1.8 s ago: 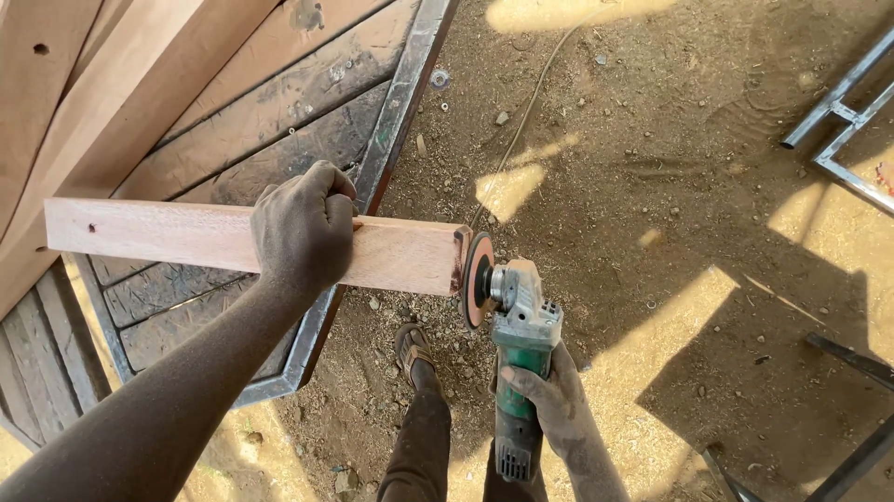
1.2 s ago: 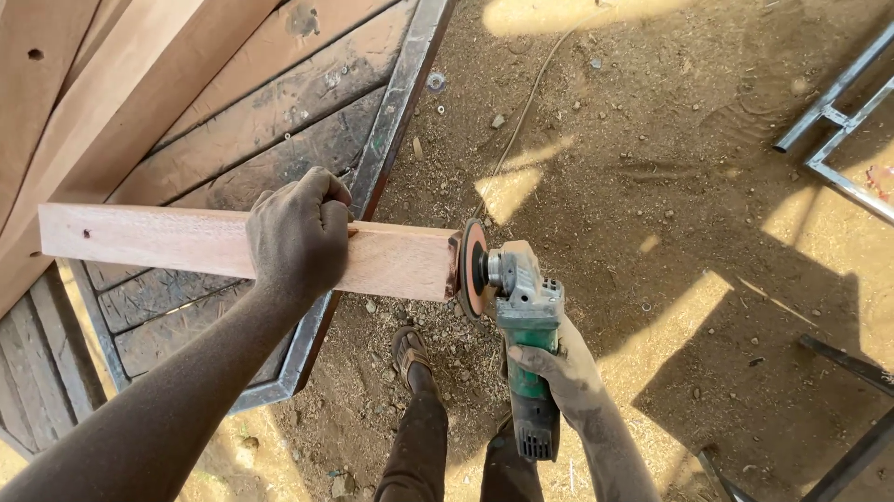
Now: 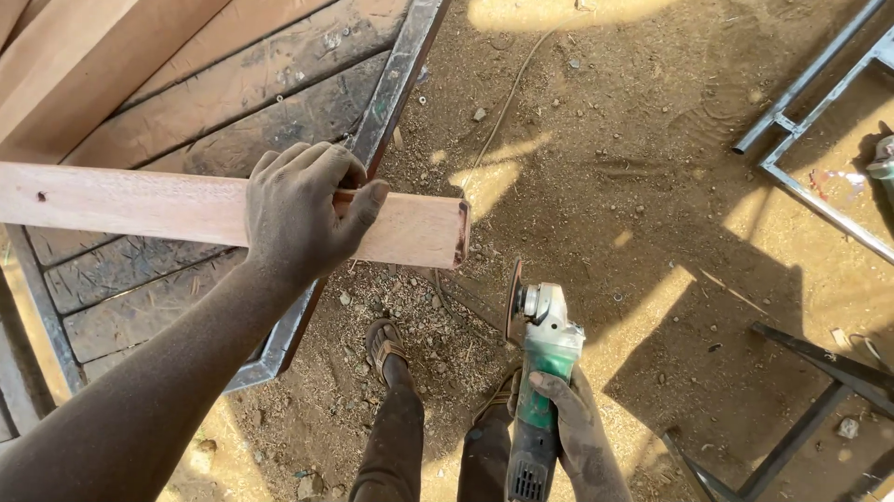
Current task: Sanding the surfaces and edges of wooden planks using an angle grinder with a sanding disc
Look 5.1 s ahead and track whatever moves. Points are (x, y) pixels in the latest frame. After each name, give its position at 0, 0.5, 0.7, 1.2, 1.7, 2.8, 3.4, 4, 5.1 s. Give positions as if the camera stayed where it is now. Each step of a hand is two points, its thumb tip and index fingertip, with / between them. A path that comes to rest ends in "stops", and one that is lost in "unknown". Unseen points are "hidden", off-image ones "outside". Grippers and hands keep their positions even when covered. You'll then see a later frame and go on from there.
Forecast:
green angle grinder with sanding disc: (546, 363) (572, 390) (579, 391) (557, 381) (556, 367) (552, 296) (562, 281) (561, 299) (553, 278)
short smooth wooden plank: (223, 213) (217, 283) (224, 276) (224, 275) (223, 274) stops
left hand: (383, 181)/(355, 190) (379, 324)/(336, 290) (355, 202)/(334, 238) (334, 195)/(321, 231) (332, 198)/(324, 230) (328, 201)/(325, 232) (328, 200)/(326, 230) (326, 202)/(324, 231) (320, 204)/(322, 233)
right hand: (532, 375)/(527, 361) (554, 406)/(566, 374) (560, 413)/(570, 374) (560, 449)/(580, 376) (568, 434)/(579, 358) (557, 350)/(587, 291) (575, 342)/(602, 272) (571, 359)/(596, 294) (565, 339)/(586, 269)

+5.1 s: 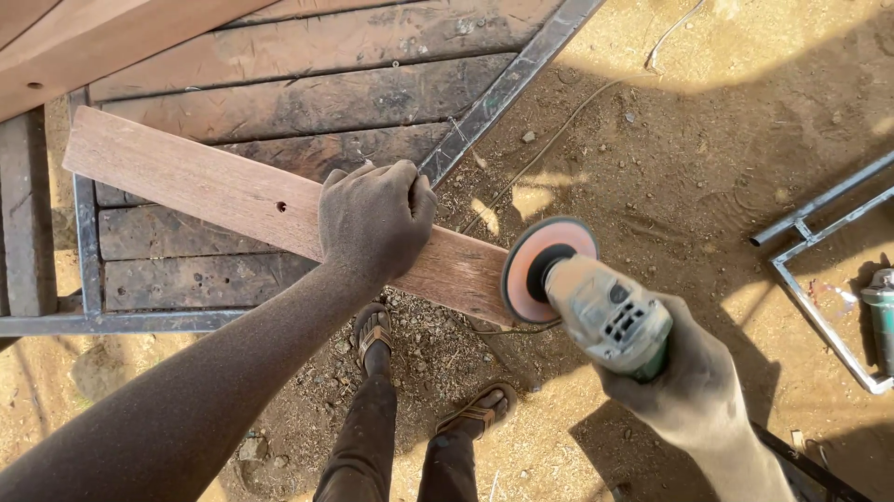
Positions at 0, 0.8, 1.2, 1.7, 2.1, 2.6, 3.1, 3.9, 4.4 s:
green angle grinder with sanding disc: (605, 310) (616, 302) (596, 340) (636, 329) (652, 413) (659, 423) (600, 336) (566, 367) (574, 352)
short smooth wooden plank: (299, 216) (298, 216) (299, 214) (303, 218) (296, 216) (266, 241) (260, 231) stops
left hand: (416, 177)/(407, 204) (418, 179)/(408, 204) (419, 181)/(406, 205) (461, 216)/(429, 213) (453, 359)/(451, 267) (341, 294)/(364, 256) (379, 195)/(350, 231) (374, 199)/(346, 234) (374, 202)/(347, 236)
right hand: (602, 369)/(640, 309) (598, 354)/(644, 316) (593, 398)/(624, 336) (616, 382)/(653, 357) (624, 464)/(650, 407) (624, 460)/(662, 410) (573, 389)/(625, 365) (568, 426)/(607, 356) (564, 407)/(608, 349)

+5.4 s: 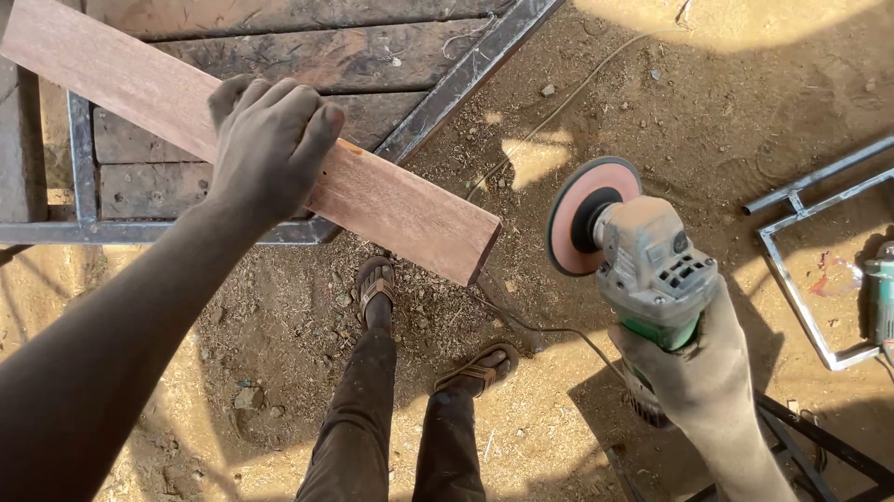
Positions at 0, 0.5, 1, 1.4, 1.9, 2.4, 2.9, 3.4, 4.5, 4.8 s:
green angle grinder with sanding disc: (650, 276) (601, 231) (567, 272) (565, 279) (568, 278) (608, 231) (610, 227) (612, 219) (560, 356) (563, 310)
left hand: (331, 102)/(321, 139) (355, 75)/(328, 128) (355, 80)/(329, 129) (351, 78)/(327, 131) (352, 79)/(325, 132) (354, 78)/(326, 132) (351, 78)/(325, 131) (353, 75)/(324, 135) (348, 76)/(332, 122) (350, 76)/(323, 131)
right hand: (618, 330)/(667, 293) (575, 290)/(622, 254) (572, 337)/(615, 267) (562, 341)/(608, 272) (567, 340)/(614, 268) (589, 299)/(649, 251) (591, 296)/(646, 242) (595, 287)/(654, 246) (561, 417)/(582, 353) (562, 373)/(592, 306)

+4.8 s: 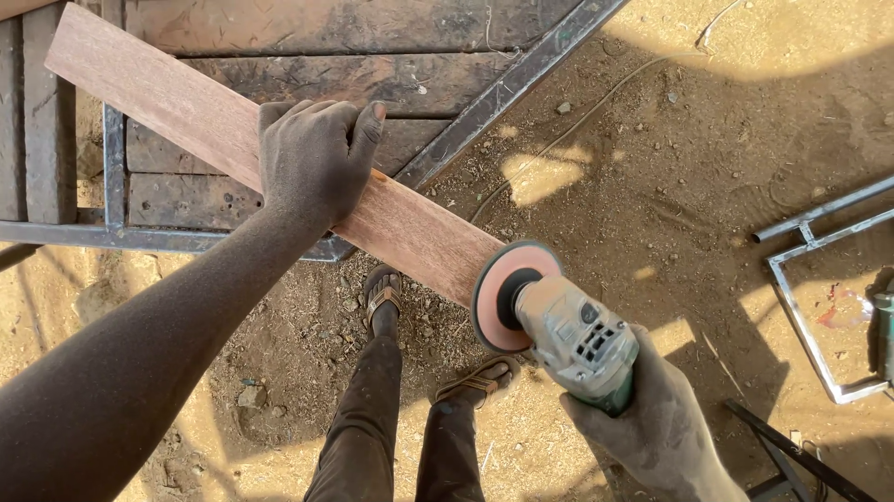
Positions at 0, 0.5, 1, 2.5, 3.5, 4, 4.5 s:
green angle grinder with sanding disc: (573, 337) (560, 376) (621, 356) (511, 366) (568, 375) (611, 333) (597, 319)
short smooth wooden plank: (279, 159) (280, 156) (279, 158) (292, 168) (296, 177) (283, 179) (275, 175)
left hand: (379, 104)/(349, 154) (379, 105)/(351, 154) (373, 103)/(346, 153) (373, 111)/(340, 156) (344, 124)/(336, 164) (331, 149)/(347, 173) (330, 153)/(345, 172)
right hand: (569, 401)/(601, 336) (565, 431)/(583, 371) (601, 380)/(604, 357) (503, 371)/(510, 337) (550, 390)/(559, 357) (594, 354)/(599, 319) (585, 352)/(584, 304)

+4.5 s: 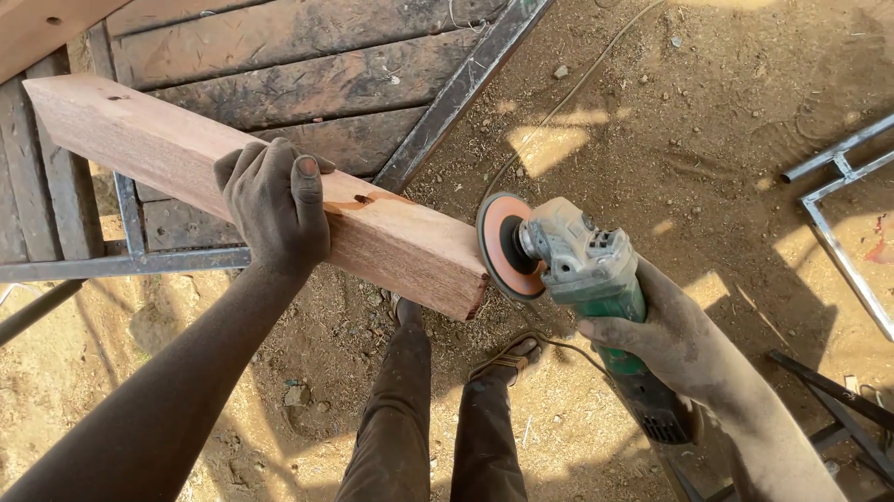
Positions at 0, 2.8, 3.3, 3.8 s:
green angle grinder with sanding disc: (594, 290) hidden hidden (484, 197)
short smooth wooden plank: (260, 192) outside outside outside
short rough cracked wooden plank: hidden outside outside (341, 53)
left hand: (303, 164)/(327, 179) outside outside (285, 76)/(254, 19)

